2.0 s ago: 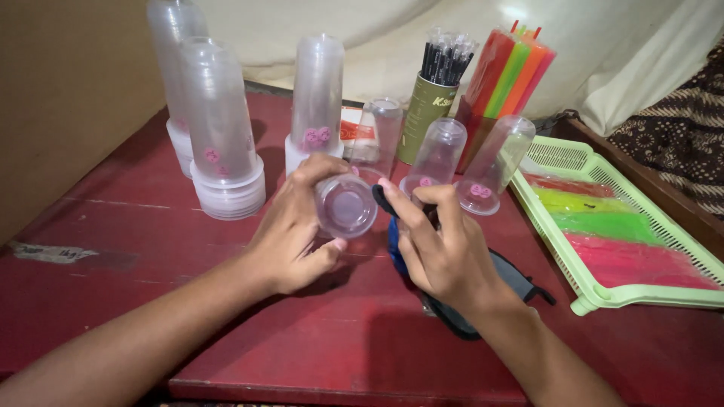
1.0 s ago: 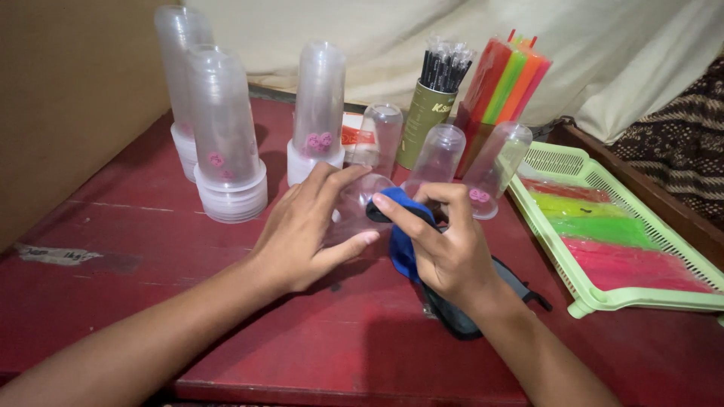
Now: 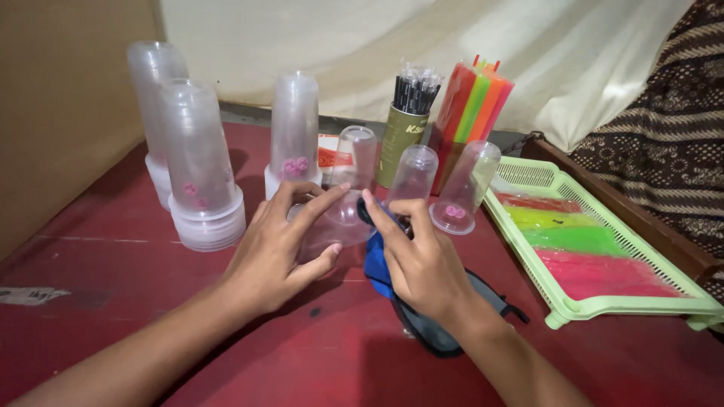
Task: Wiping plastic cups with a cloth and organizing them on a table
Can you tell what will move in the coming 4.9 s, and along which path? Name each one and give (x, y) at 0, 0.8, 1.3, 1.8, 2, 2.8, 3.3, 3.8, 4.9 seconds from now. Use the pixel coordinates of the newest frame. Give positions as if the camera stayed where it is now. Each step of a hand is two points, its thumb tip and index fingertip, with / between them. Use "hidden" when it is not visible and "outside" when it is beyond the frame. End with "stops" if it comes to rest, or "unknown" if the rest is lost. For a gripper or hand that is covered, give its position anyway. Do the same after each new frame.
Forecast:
clear plastic cup with pink sticker: (334, 223) (339, 225) (334, 220) (339, 222) (341, 224) (343, 208) (353, 196) (362, 208) (351, 209)
blue and gray cloth with black trim: (428, 284) (421, 286) (420, 284) (423, 288) (422, 289) (425, 289) (426, 284) (422, 264) (409, 276)
left hand: (336, 250)/(343, 189) (342, 256)/(349, 199) (338, 248)/(338, 185) (340, 254)/(324, 202) (339, 260)/(326, 204) (336, 249)/(317, 218) (342, 259)/(329, 180) (332, 262)/(366, 220) (341, 262)/(337, 184)
right hand: (388, 234)/(363, 200) (396, 235)/(374, 195) (397, 235)/(360, 213) (390, 241)/(373, 197) (386, 243)/(369, 196) (371, 247)/(363, 210) (369, 246)/(344, 219) (420, 209)/(400, 171) (391, 229)/(369, 191)

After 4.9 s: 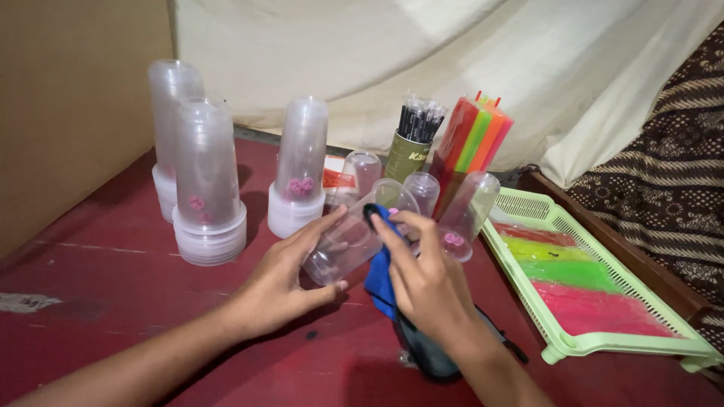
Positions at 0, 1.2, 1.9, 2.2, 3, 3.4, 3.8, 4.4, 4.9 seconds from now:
clear plastic cup with pink sticker: (358, 234) (389, 216) (389, 207) (382, 209) (335, 212) (348, 211) (370, 224) stops
blue and gray cloth with black trim: (412, 305) (430, 315) (429, 288) (424, 292) (438, 308) (441, 308) (415, 294) stops
left hand: (344, 287)/(345, 209) (378, 273)/(368, 201) (378, 269)/(361, 189) (375, 276)/(358, 206) (346, 278)/(342, 218) (350, 271)/(352, 221) (363, 288)/(369, 237) (359, 285)/(367, 239) (354, 276)/(364, 237)
right hand: (395, 256)/(377, 217) (394, 265)/(351, 259) (440, 233)/(423, 200) (428, 237)/(411, 204) (367, 268)/(333, 252) (373, 267)/(339, 238) (407, 243)/(399, 195) (412, 240)/(415, 190) (412, 241)/(399, 203)

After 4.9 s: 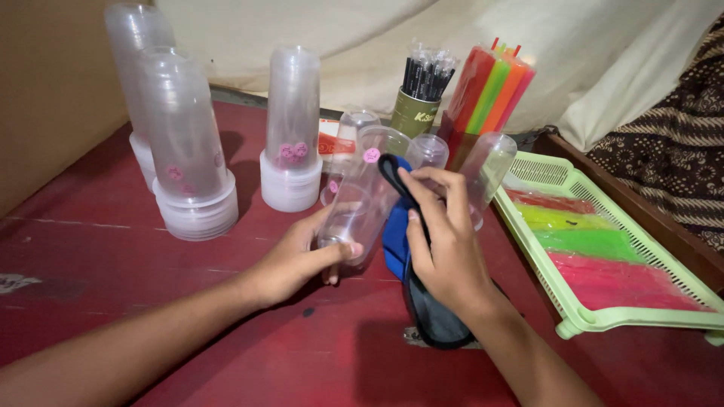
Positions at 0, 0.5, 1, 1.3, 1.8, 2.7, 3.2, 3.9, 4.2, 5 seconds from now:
clear plastic cup with pink sticker: (364, 196) (359, 179) (374, 203) (381, 211) (365, 189) (356, 189) (364, 198) (378, 190) (370, 182) (381, 184)
blue and gray cloth with black trim: (419, 271) (438, 290) (424, 265) (433, 265) (436, 290) (441, 302) stops
left hand: (352, 252)/(363, 209) (337, 233)/(346, 189) (339, 241)/(366, 207) (343, 260)/(370, 211) (338, 236)/(357, 202) (328, 217)/(356, 194) (328, 229)/(366, 207) (335, 210)/(354, 191) (323, 194)/(360, 190) (328, 197)/(359, 194)
right hand: (416, 212)/(401, 170) (383, 244)/(348, 219) (420, 207)/(407, 175) (440, 198)/(426, 169) (379, 241)/(356, 211) (383, 257)/(358, 257) (382, 252)/(370, 242) (379, 264)/(369, 252) (377, 259)/(367, 243) (377, 252)/(363, 231)

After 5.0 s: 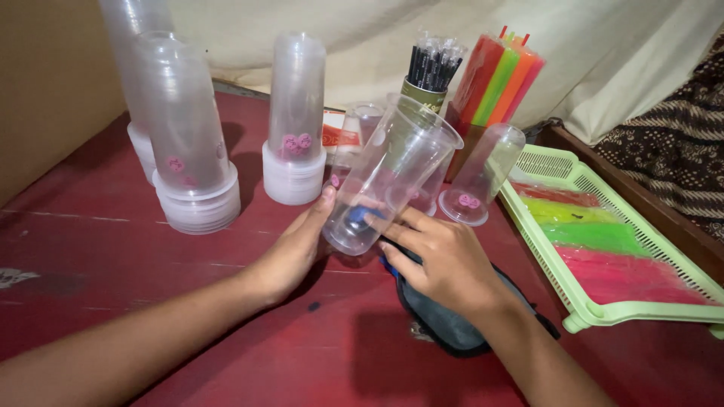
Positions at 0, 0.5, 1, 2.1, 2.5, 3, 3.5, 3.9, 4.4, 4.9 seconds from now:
clear plastic cup with pink sticker: (387, 176) (384, 175) (389, 219) (396, 204) (401, 202) (393, 202) (390, 194) (387, 185) (381, 196) (384, 202)
blue and gray cloth with black trim: (443, 300) (436, 289) (440, 291) (436, 271) (453, 293) (445, 262) (452, 286) (458, 289) (445, 255) (442, 255)
left hand: (332, 190)/(363, 186) (351, 202)/(346, 179) (372, 269)/(372, 203) (377, 261)/(385, 181) (363, 259)/(376, 179) (368, 252)/(369, 178) (370, 249)/(359, 169) (362, 246)/(355, 169) (367, 258)/(360, 192) (347, 245)/(363, 192)
right hand: (382, 246)/(368, 224) (403, 232)/(386, 215) (389, 234)/(375, 216) (426, 213)/(407, 174) (382, 253)/(349, 233) (445, 202)/(425, 168) (395, 241)/(369, 205) (378, 251)/(338, 233) (457, 194)/(420, 161) (454, 195)/(431, 161)

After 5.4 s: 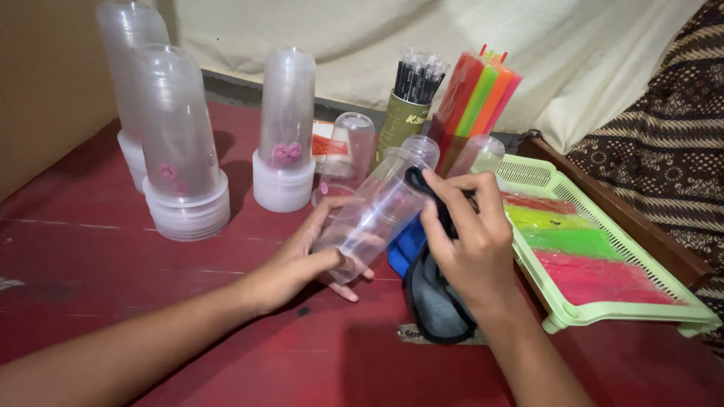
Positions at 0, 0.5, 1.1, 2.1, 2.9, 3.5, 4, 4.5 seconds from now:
clear plastic cup with pink sticker: (370, 220) (375, 221) (369, 211) (370, 217) (369, 218) (368, 226) (368, 238) (363, 229)
left hand: (347, 264)/(362, 202) (343, 257)/(367, 213) (326, 245)/(363, 204) (372, 267)/(368, 211) (348, 250)/(356, 186) (355, 258)/(356, 198) (364, 268)/(369, 224) (340, 242)/(385, 227)
right hand: (431, 195)/(428, 173) (440, 195)/(441, 190) (437, 201)/(447, 197) (438, 201)/(441, 200) (438, 202)/(442, 201) (436, 204)/(438, 196) (432, 205)/(432, 199) (433, 204)/(438, 200)

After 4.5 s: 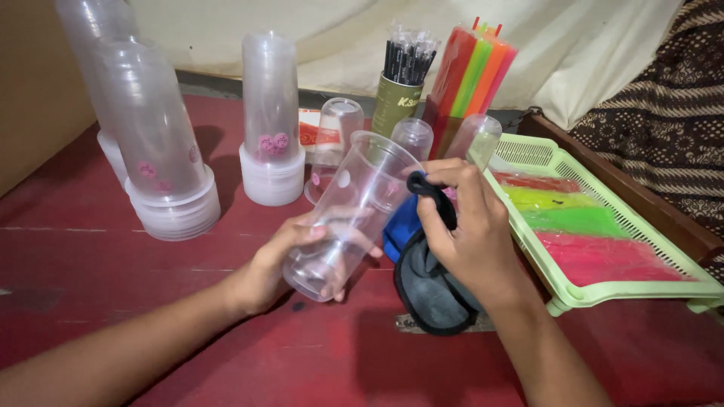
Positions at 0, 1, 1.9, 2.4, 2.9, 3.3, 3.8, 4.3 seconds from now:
clear plastic cup with pink sticker: (351, 217) (360, 216) (359, 232) (358, 235) (351, 224) (358, 211) (349, 200) (359, 214)
blue and gray cloth with black trim: (424, 263) (423, 265) (423, 268) (425, 265) (422, 259) (420, 270) (440, 263) (422, 279)
left hand: (325, 232)/(375, 214) (350, 249)/(364, 196) (353, 258)/(361, 210) (336, 258)/(367, 212) (317, 238)/(357, 197) (346, 229)/(352, 181) (321, 211)/(335, 172) (339, 225)/(355, 180)
right hand: (423, 186)/(427, 181) (428, 188)/(432, 189) (417, 198)/(411, 195) (419, 192)/(420, 191) (428, 184)/(425, 175) (391, 208)/(384, 196) (338, 288)/(337, 287) (383, 225)/(376, 211)

